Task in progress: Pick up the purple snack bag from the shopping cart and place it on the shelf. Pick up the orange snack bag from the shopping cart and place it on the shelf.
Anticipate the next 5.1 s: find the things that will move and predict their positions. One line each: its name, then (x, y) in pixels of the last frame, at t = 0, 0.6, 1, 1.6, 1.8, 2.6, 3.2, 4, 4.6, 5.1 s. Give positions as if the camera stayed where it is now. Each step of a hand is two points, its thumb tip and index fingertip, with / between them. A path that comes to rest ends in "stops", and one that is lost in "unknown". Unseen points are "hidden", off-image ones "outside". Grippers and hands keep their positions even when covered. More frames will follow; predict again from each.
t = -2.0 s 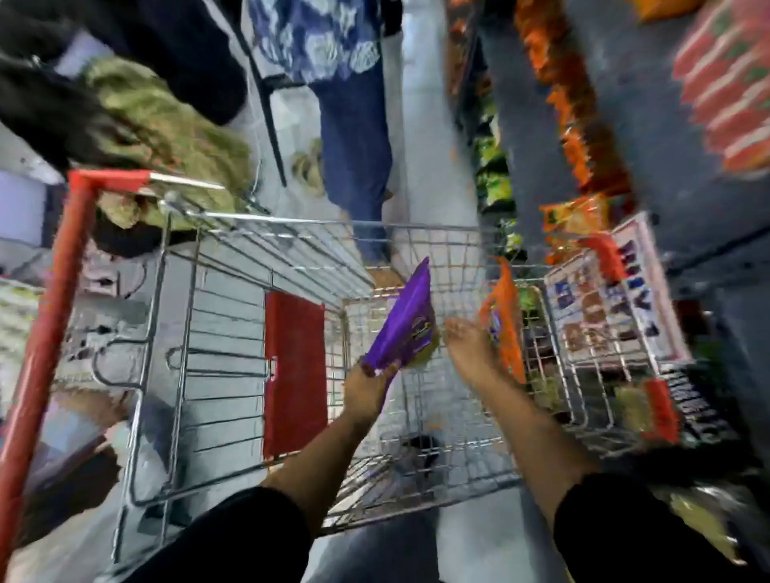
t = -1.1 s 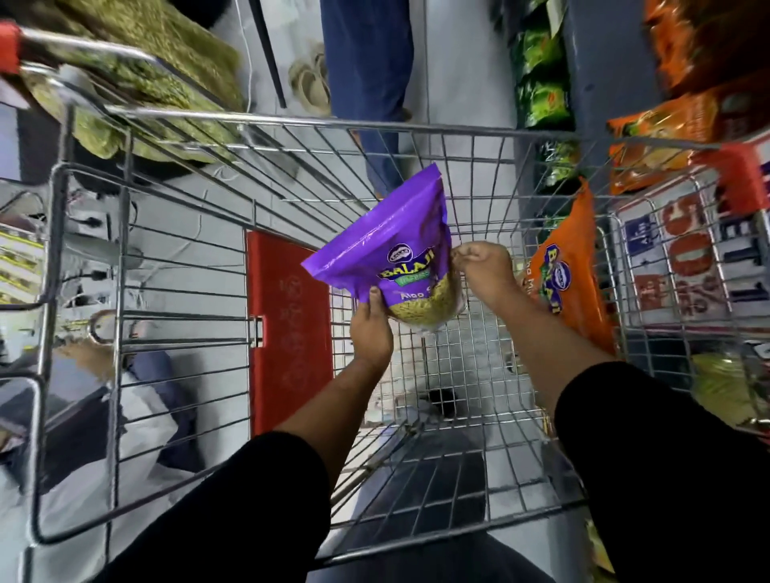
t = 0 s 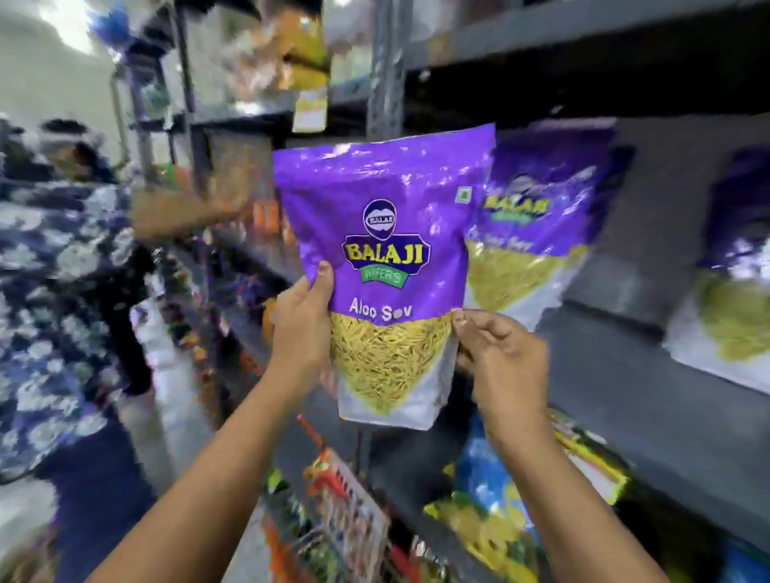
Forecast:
purple Balaji Aloo Sev bag: (387, 279) (664, 256) (736, 273) (737, 283) (741, 283) hidden hidden hidden (716, 287) (716, 287)
orange Balaji Tikha Mitha Mix bag: (291, 581) (291, 581) (291, 581) (291, 581) (291, 581) (291, 581) (287, 582) (253, 564) (341, 357) (754, 268)
left hand: (327, 269)/(352, 288) (601, 211)/(617, 243) (678, 233)/(683, 259) (685, 254)/(675, 288) (679, 265)/(684, 284) (235, 524)/(255, 521) (274, 563)/(275, 539) (227, 541)/(227, 536) (301, 303)/(293, 304) (673, 155)/(668, 155)
right hand: (455, 319)/(447, 323) (765, 296)/(745, 303) outside outside outside (311, 514)/(301, 501) outside (282, 582)/outside (381, 359)/(378, 399) outside

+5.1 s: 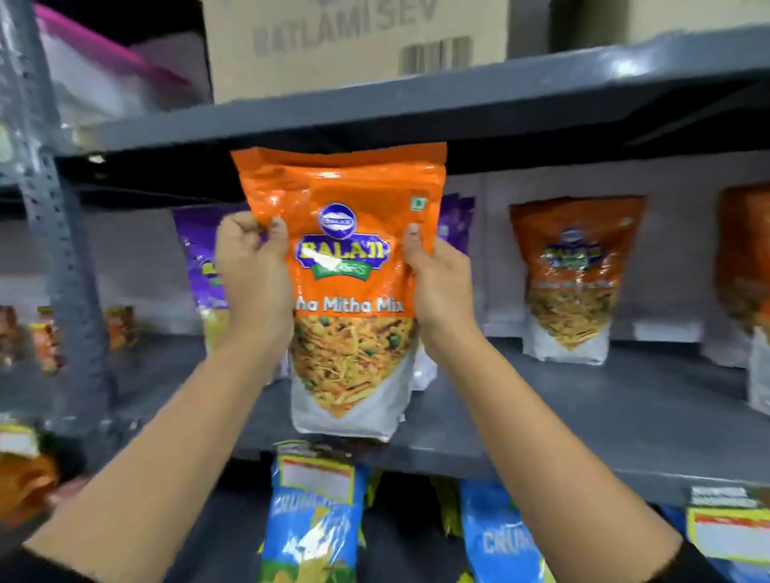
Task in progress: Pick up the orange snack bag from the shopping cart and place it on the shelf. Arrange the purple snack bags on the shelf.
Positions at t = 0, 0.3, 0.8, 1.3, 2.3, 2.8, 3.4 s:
purple Balaji Aloo Sev bag: (431, 325) (431, 325) (431, 325) (431, 325) (431, 325) (431, 325) (408, 303)
orange Balaji Tikha Mitha Mix bag: (349, 288) (512, 296) (577, 303) (574, 301) (602, 302) stops
left hand: (282, 222)/(270, 224) (452, 232)/(447, 236) (509, 285)/(514, 285) (538, 325)/(534, 329) (540, 303)/(543, 307) (385, 315)/(382, 304) (356, 333)/(377, 336)
right hand: (408, 227)/(390, 252) (577, 224)/(551, 244) (619, 303)/(605, 301) (619, 352)/(616, 347) (675, 355)/(668, 351) (689, 331)/(698, 325) (448, 348)/(442, 344)

